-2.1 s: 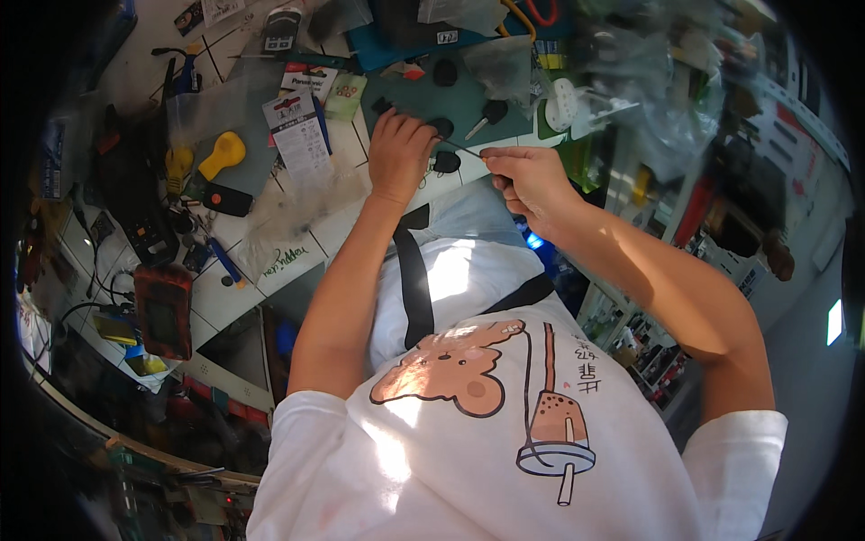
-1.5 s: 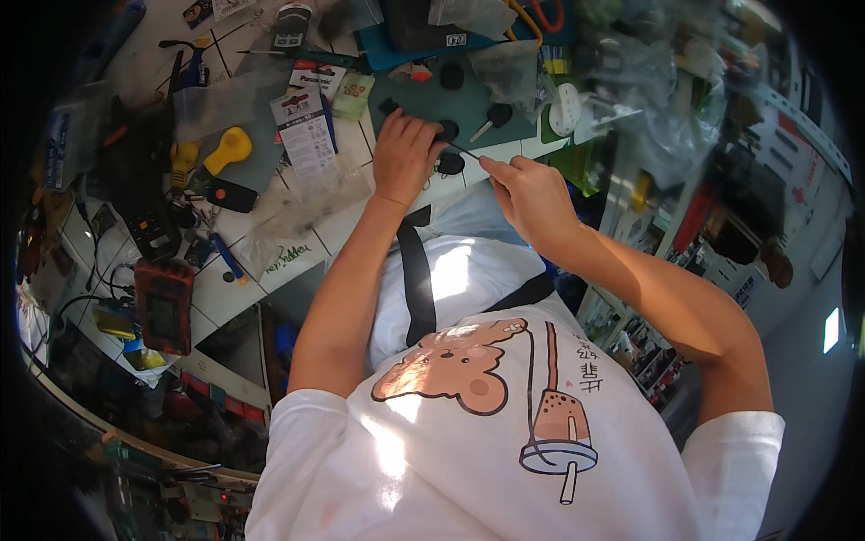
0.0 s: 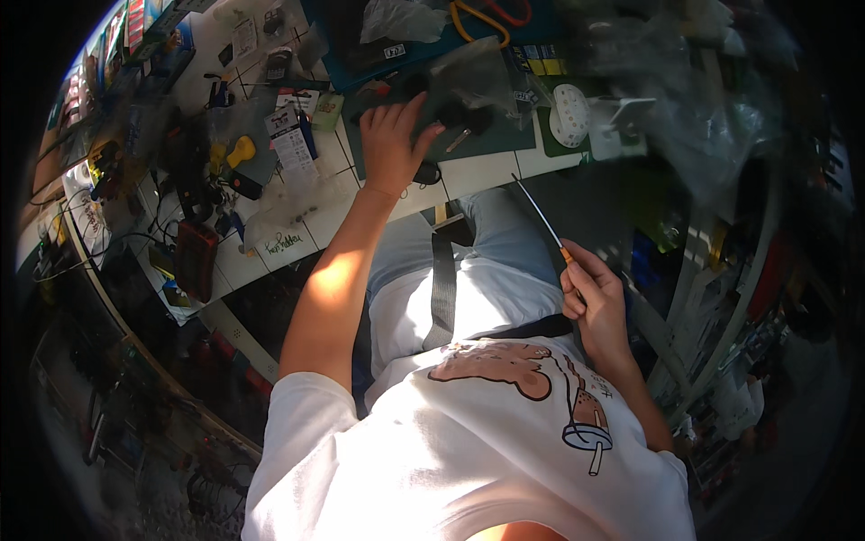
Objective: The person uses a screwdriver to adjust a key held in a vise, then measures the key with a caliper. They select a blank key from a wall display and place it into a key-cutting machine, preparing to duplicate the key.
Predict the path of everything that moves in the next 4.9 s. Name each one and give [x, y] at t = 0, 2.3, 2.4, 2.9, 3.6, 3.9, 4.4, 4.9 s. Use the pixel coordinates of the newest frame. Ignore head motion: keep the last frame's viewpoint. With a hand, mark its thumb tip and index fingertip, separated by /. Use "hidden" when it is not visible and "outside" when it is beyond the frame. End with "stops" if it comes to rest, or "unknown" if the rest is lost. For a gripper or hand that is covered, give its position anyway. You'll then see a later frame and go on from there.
screwdriver with orange and black handle: [565, 254] [370, 120] stops
clear zip bag of small parts: [304, 203] [338, 196] [337, 200] [349, 197] [337, 186] [340, 180] [345, 179] [345, 170]
left hand: [430, 125]/[423, 101] [377, 209]/[363, 204] [375, 212]/[365, 208] [387, 214]/[377, 216] [300, 190]/[306, 176] [314, 181]/[323, 168] [314, 166]/[323, 160] [303, 160]/[318, 153]
right hand: [571, 264]/[560, 244] [373, 202]/[378, 186] [376, 203]/[375, 192] [392, 200]/[384, 185] [364, 184]/[354, 158] [368, 181]/[354, 155] [369, 184]/[354, 151] [371, 178]/[356, 142]

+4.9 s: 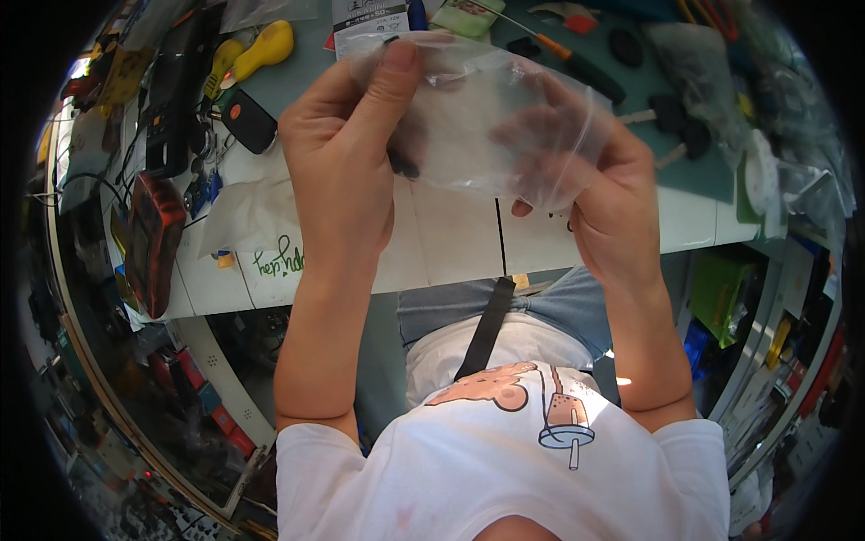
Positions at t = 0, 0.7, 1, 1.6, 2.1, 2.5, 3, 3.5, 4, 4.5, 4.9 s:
large black-headed car key: [625, 196] [625, 196] [625, 196] [625, 196] [625, 196] [625, 196] [625, 196] [625, 196] [625, 196] [616, 152] [619, 151]
clear zip bag of small parts: [484, 119] [470, 120] [424, 135] [350, 189] stops
tiny dark screw: hidden hidden hidden [678, 200] [655, 227] hidden hidden hidden [620, 182] hidden hidden
left hand: [401, 42]/[433, 57] [359, 67]/[404, 67] [462, 163]/[433, 84] [594, 213]/[615, 161] [632, 249]/[629, 199] [616, 218]/[630, 194] [613, 237]/[625, 208] [602, 262]/[613, 236] [568, 194]/[580, 146] [588, 187]/[586, 146] [592, 188]/[586, 147]
right hand: [536, 159]/[514, 78] [532, 115]/[519, 87] [468, 133]/[450, 112] [673, 211]/[679, 189] [671, 218]/[637, 215] [662, 223]/[618, 212] [652, 232]/[619, 214] [630, 251]/[612, 238] [627, 192]/[632, 177] [618, 182]/[622, 162] [622, 182]/[628, 162]

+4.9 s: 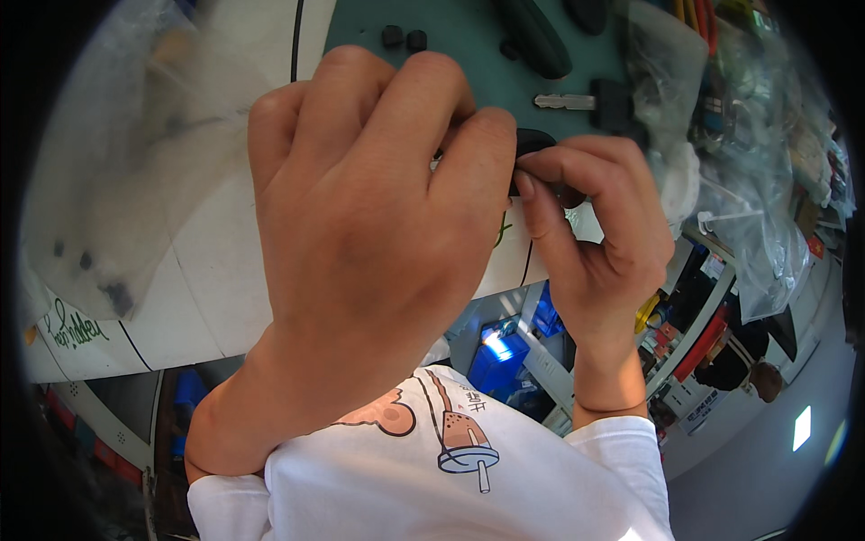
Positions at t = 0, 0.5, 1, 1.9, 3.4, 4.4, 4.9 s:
screwdriver with orange and black handle: [531, 34] [531, 34] [770, 179] [717, 304] [768, 206] [604, 226] [597, 284]
large black-headed car key: [528, 146] [513, 170] [512, 151] [522, 148] [538, 149] [505, 162] [511, 157]
left hand: [468, 191]/[476, 132] [464, 203]/[476, 143] [471, 181]/[489, 114] [479, 179]/[507, 124] [500, 172]/[510, 117] [478, 197]/[497, 142] [495, 210]/[518, 180]
right hand: [516, 186]/[538, 166] [589, 114]/[605, 71] [764, 228]/[786, 169] [739, 371]/[763, 360] [798, 303]/[821, 263] [658, 332]/[661, 303] [612, 337]/[574, 319]

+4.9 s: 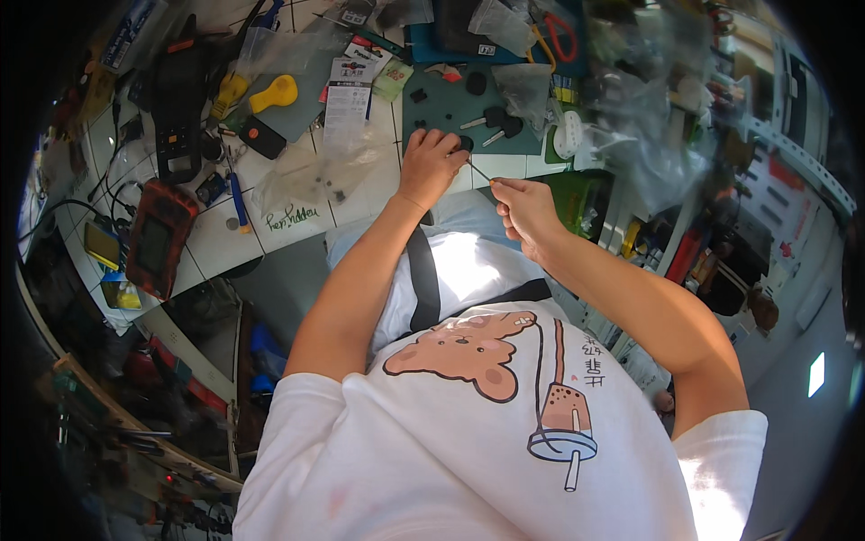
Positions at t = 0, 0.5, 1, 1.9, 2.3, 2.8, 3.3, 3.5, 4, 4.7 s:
left hand: [461, 163]/[466, 152] [456, 158]/[461, 139] [454, 158]/[457, 153] [454, 159]/[458, 154] [454, 159]/[460, 147] [455, 162]/[456, 153] [452, 160]/[453, 155] [453, 157]/[456, 152] [455, 160]/[454, 151] [456, 163]/[454, 137]
right hand: [490, 191]/[483, 191] [496, 199]/[497, 191] [504, 199]/[497, 179] [499, 188]/[500, 173] [513, 199]/[503, 182] [491, 181]/[489, 182] [493, 178]/[490, 168] [499, 192]/[495, 171] [488, 199]/[484, 187] [502, 189]/[496, 173]

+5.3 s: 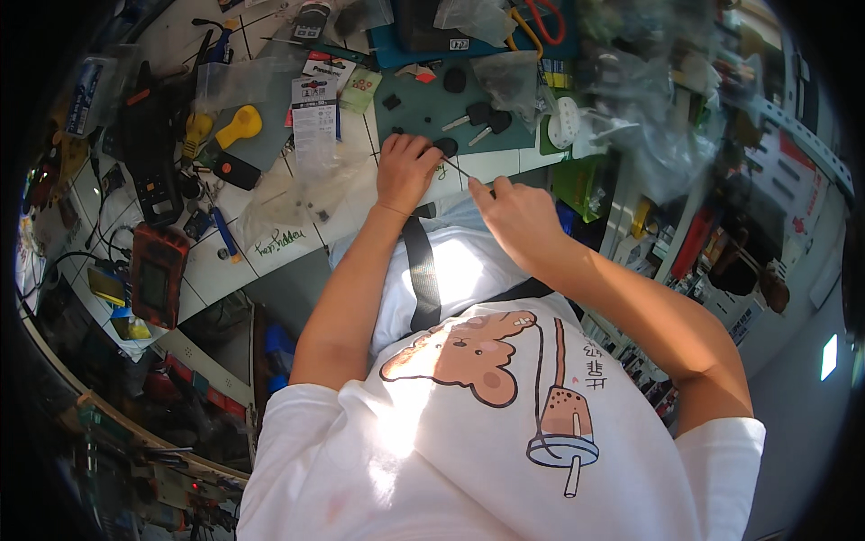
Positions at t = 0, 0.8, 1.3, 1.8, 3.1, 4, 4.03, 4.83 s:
large black-headed car key: [445, 147] [445, 149] [444, 148] [445, 149] [447, 143] [643, 217] [637, 232] [698, 313]
left hand: [441, 162]/[439, 152] [439, 165]/[439, 147] [439, 161]/[439, 144] [440, 166]/[439, 144] [438, 151]/[421, 129] [592, 193]/[613, 175] [593, 210]/[615, 195] [696, 311]/[691, 309]
right hand: [492, 212]/[482, 181] [478, 201]/[471, 189] [494, 214]/[474, 183] [486, 204]/[476, 186] [555, 119]/[584, 82] [607, 202]/[605, 197] [616, 218]/[613, 211] [693, 327]/[694, 328]

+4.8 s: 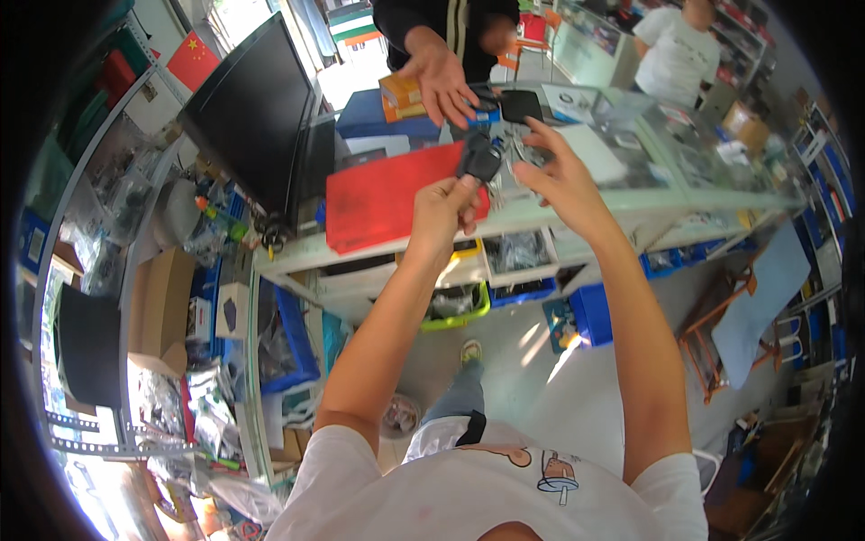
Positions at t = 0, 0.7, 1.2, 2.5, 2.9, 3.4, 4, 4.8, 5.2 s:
large black-headed car key: [477, 158] [460, 17] hidden hidden hidden hidden hidden hidden hidden
left hand: [473, 176]/[475, 197] [431, 102]/[434, 104] [581, 196]/[572, 192] unknown
right hand: [515, 178]/[530, 135] [626, 248]/[633, 219] [637, 312]/[639, 286] unknown

